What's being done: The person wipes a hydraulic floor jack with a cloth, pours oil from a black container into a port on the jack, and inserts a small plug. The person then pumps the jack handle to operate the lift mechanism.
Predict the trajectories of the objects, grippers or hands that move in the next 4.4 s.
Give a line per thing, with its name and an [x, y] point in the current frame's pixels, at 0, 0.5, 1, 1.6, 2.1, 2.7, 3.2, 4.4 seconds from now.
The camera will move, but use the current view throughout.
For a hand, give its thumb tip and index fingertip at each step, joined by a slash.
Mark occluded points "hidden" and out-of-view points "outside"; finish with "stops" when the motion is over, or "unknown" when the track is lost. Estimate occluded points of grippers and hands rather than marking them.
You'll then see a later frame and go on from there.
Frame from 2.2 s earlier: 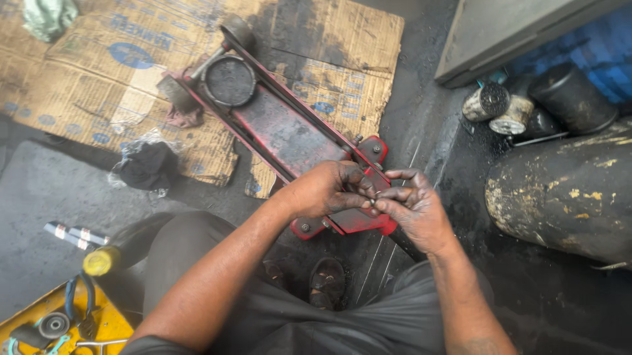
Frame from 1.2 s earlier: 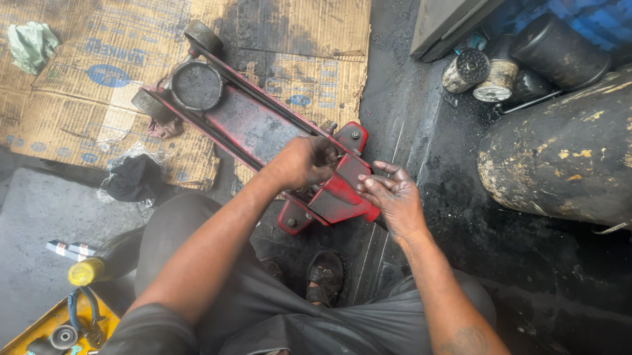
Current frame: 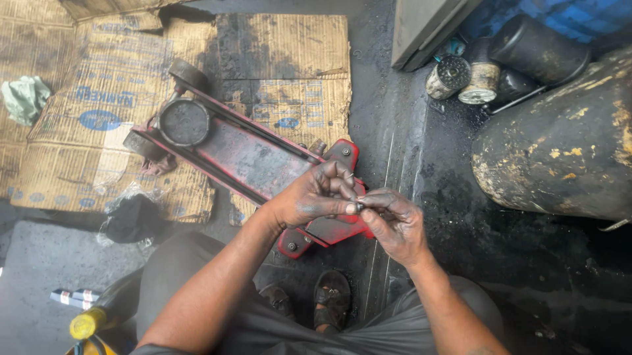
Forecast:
small metal plug: [358, 205] [347, 193] [345, 194] hidden hidden hidden hidden hidden
left hand: [350, 206]/[350, 186] [325, 198]/[329, 179] [336, 204]/[340, 187] [312, 192]/[311, 191] [311, 196]/[306, 201] [312, 193]/[310, 193] [311, 188]/[311, 192] [316, 188]/[318, 188]
right hand: [364, 214]/[363, 203] [353, 198]/[353, 192] [354, 192]/[350, 193] [370, 194]/[364, 187] [381, 197]/[373, 192] [381, 196]/[374, 192] [358, 206]/[361, 196] [341, 197]/[366, 186]

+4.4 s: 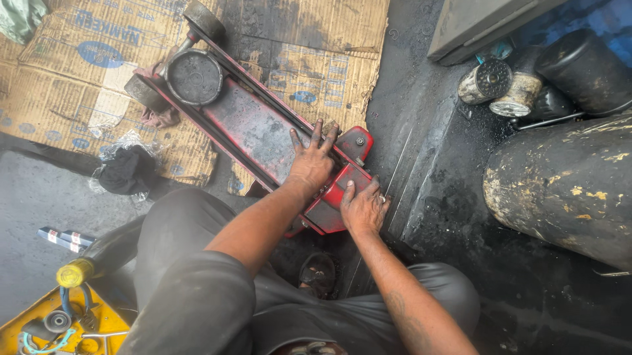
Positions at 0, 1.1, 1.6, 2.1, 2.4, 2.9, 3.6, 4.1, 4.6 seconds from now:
black cloth with clear plastic wrap: [126, 170] [126, 170] [126, 170] [126, 170] [126, 170] [117, 172] [194, 199] [184, 297] outside
left hand: [326, 170]/[328, 170] [335, 172]/[334, 168] [336, 173]/[331, 174] [334, 168]/[336, 166] [247, 131]/[240, 120] [123, 179]/[102, 172] [184, 218]/[167, 197] [146, 340]/[142, 319] [187, 353]/[161, 332]
right hand: [350, 183]/[378, 176] [352, 185]/[379, 178] [353, 186]/[381, 177] [356, 185]/[382, 179] [358, 186]/[385, 178] [356, 182]/[381, 174] [354, 177]/[381, 173] [357, 171]/[386, 175] [353, 167]/[380, 167]

